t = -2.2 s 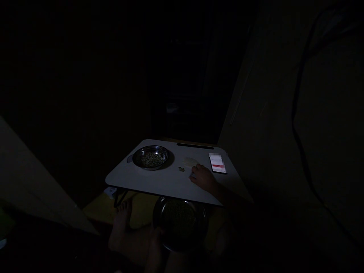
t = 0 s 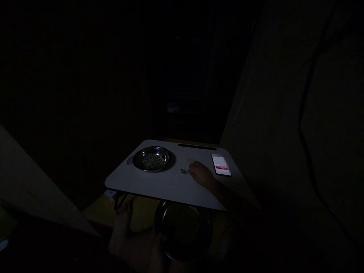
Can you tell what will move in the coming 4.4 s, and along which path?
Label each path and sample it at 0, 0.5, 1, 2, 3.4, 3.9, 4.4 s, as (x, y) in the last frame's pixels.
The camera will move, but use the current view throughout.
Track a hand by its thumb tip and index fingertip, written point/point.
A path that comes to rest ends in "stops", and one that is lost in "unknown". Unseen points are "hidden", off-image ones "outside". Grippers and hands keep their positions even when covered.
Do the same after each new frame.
small metal knife: (189, 171) (189, 172) (189, 171) (185, 171) (179, 182) (175, 192) (184, 186)
left hand: (154, 220)/(142, 203) (154, 220)/(143, 202) (154, 223)/(143, 207) (130, 207)/(137, 203) (138, 217)/(136, 201) (128, 210)/(130, 203) unknown
right hand: (191, 172)/(190, 168) (189, 171)/(189, 168) (189, 172)/(188, 168) (187, 172)/(187, 168) (180, 184)/(179, 178) (175, 197)/(173, 189) (185, 190)/(182, 184)

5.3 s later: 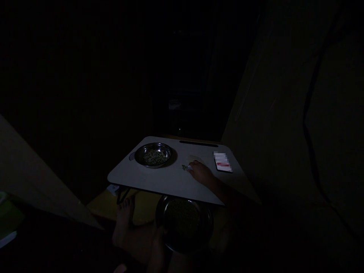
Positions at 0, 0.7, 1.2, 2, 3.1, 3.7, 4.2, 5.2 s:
small metal knife: (188, 168) (188, 168) (187, 166) (187, 168) (186, 169) (185, 171) (180, 175) (173, 185)
left hand: (130, 204)/(131, 197) (142, 214)/(139, 199) (153, 216)/(141, 198) (156, 215)/(143, 199) (159, 217)/(145, 200) (155, 216)/(143, 199) (142, 209)/(140, 198) unknown
right hand: (189, 170)/(189, 167) (188, 169)/(191, 167) (188, 169)/(190, 166) (188, 169)/(189, 168) (187, 170)/(188, 168) (185, 172)/(184, 168) (179, 176)/(179, 171) (173, 188)/(171, 182)

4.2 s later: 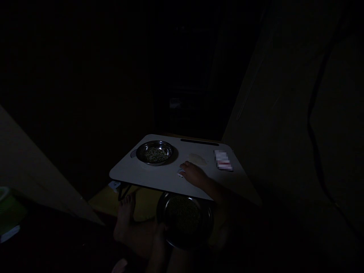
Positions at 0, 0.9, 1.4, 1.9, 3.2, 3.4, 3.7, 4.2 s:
small metal knife: (181, 173) (174, 183) (174, 189) (174, 187) (187, 166) stops
right hand: (180, 173)/(180, 169) (174, 186)/(172, 180) (174, 195)/(170, 187) (174, 192)/(171, 185) (186, 167)/(190, 167) stops

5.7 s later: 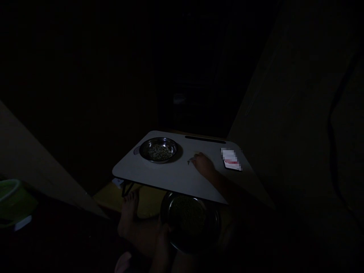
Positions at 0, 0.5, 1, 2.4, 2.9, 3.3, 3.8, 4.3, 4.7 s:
small metal knife: (191, 160) (191, 161) (192, 161) (181, 177) (180, 190) (196, 169) (191, 163) stops
right hand: (191, 160)/(194, 160) (191, 161)/(193, 161) (192, 163)/(194, 162) (180, 178)/(177, 173) (181, 196)/(175, 189) (195, 170)/(194, 165) (192, 164)/(193, 163) stops

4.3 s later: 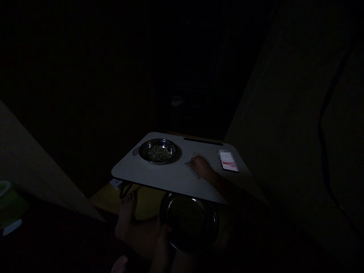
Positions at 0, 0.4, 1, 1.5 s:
left hand: (137, 199)/(141, 187) (160, 210)/(148, 194) (138, 201)/(141, 189) (134, 197)/(138, 196)

